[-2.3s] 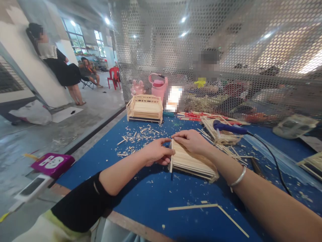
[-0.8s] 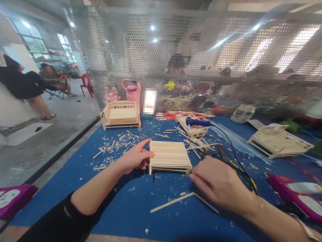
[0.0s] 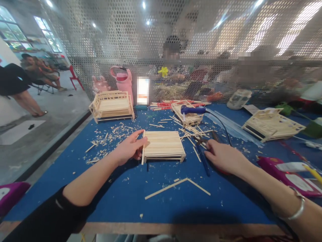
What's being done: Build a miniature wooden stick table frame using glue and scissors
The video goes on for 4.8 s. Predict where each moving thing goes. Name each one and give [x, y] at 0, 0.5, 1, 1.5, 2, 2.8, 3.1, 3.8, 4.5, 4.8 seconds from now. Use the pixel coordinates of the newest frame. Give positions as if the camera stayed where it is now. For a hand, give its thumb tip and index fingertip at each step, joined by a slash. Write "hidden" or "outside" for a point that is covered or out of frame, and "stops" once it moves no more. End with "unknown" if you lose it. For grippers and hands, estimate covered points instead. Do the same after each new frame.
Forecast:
left hand: [149, 138]/[145, 131] [140, 131]/[145, 131] [141, 131]/[145, 131] [145, 134]/[147, 133] [144, 134]/[147, 133] [145, 136]/[146, 133] stops
right hand: [206, 151]/[209, 153] [198, 168]/[196, 167] [198, 157]/[199, 154] [139, 169]/[135, 168] [138, 167]/[139, 170] [138, 167]/[137, 169] [138, 167]/[137, 169] [151, 162]/[140, 151] [144, 169]/[139, 169] [156, 169]/[152, 162]

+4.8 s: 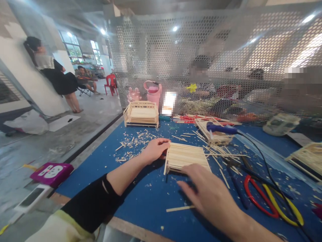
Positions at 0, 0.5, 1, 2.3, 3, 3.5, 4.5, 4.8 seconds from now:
slatted wooden stick table frame: [187, 158] [185, 156] [186, 157] [188, 155] [190, 160] [191, 164] [193, 166] [192, 167]
thin wooden stick: [167, 159] [165, 156] [170, 165] [171, 163] [176, 168] [186, 165] [186, 175] [185, 173]
left hand: [171, 145]/[173, 143] [170, 143]/[169, 141] [168, 148]/[167, 146] [170, 150]/[168, 149] [165, 150]/[168, 148] [167, 158]/[168, 157] [169, 163]/[172, 159] [169, 160]/[171, 161]
right hand: [183, 179]/[180, 171] [204, 170]/[204, 150] [212, 172]/[206, 151] [178, 181]/[170, 175] [180, 179]/[175, 178] [201, 176]/[203, 170] [199, 191]/[195, 186] [199, 191]/[197, 188]

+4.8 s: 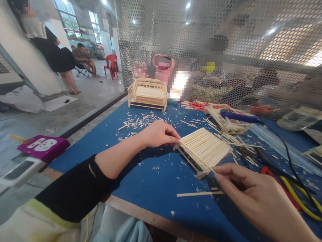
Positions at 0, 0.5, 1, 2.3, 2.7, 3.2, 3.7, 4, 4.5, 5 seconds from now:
slatted wooden stick table frame: [204, 151] [204, 151] [203, 151] [202, 141] [199, 143] stops
thin wooden stick: [197, 157] [196, 157] [194, 157] [205, 150] [198, 159] stops
left hand: [179, 142]/[181, 143] [178, 142]/[180, 143] [178, 138]/[179, 141] [182, 141]/[177, 144] [182, 153]/[177, 158] [177, 159]/[176, 154] [178, 157]/[177, 155] [177, 157]/[174, 154] [176, 156]/[174, 155] [177, 157]/[177, 155]
right hand: [214, 176]/[210, 173] [213, 175]/[210, 176] [211, 176]/[208, 179] [217, 141]/[217, 151] [223, 164]/[213, 165] [223, 167]/[212, 169] [219, 163]/[218, 167] [220, 162]/[218, 166] [223, 164]/[220, 172] [222, 164]/[219, 172]

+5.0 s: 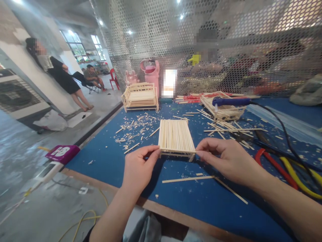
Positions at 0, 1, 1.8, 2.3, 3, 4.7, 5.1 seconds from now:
thin wooden stick: [178, 151] [176, 152] [194, 151] [197, 150] [197, 150] [180, 149] [180, 149]
blue-handled cutting pliers: [242, 140] [242, 140] [242, 140] [242, 140] [246, 141] [281, 166] [247, 176]
left hand: [159, 150]/[161, 149] [156, 158]/[160, 149] [191, 153]/[191, 157] [189, 150]/[187, 155] [190, 151]/[189, 153] [229, 182]/[235, 186] [177, 137]/[178, 141]
right hand: [199, 151]/[199, 159] [196, 151]/[197, 160] [199, 150]/[196, 157] [236, 119]/[231, 122] [244, 151]/[263, 153] unknown

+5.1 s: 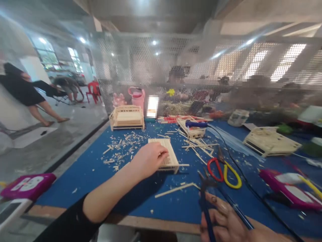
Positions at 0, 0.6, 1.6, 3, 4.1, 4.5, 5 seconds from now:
thin wooden stick: [175, 165] [177, 167] [184, 167] [180, 167] [169, 165] [172, 164] [172, 164]
blue-handled cutting pliers: [215, 180] [196, 193] [205, 189] [194, 148] stops
left hand: [169, 156]/[168, 159] [178, 168]/[175, 171] [184, 170]/[185, 171] [166, 165]/[173, 159] [156, 168]/[157, 165] stops

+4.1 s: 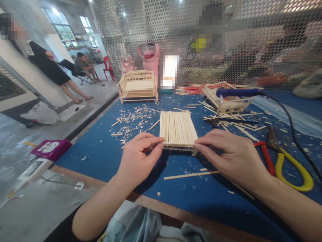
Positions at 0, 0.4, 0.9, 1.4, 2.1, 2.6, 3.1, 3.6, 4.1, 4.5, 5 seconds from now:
left hand: [161, 144]/[165, 141] [161, 142]/[164, 142] [160, 143]/[163, 141] [159, 146]/[161, 135] [159, 144]/[162, 144] [158, 144]/[159, 143] [157, 143]/[159, 142] [158, 144]/[157, 135] [172, 142]/[173, 146] [171, 140]/[172, 145] [169, 140]/[168, 144]
right hand: [198, 144]/[194, 147] [207, 144]/[201, 147] [203, 144]/[200, 149] [203, 144]/[200, 149] [203, 145]/[199, 148] [206, 146]/[199, 146] [204, 144]/[200, 146] [203, 145]/[197, 148] [203, 144]/[197, 146] [194, 147]/[192, 136] [230, 102]/[221, 98]

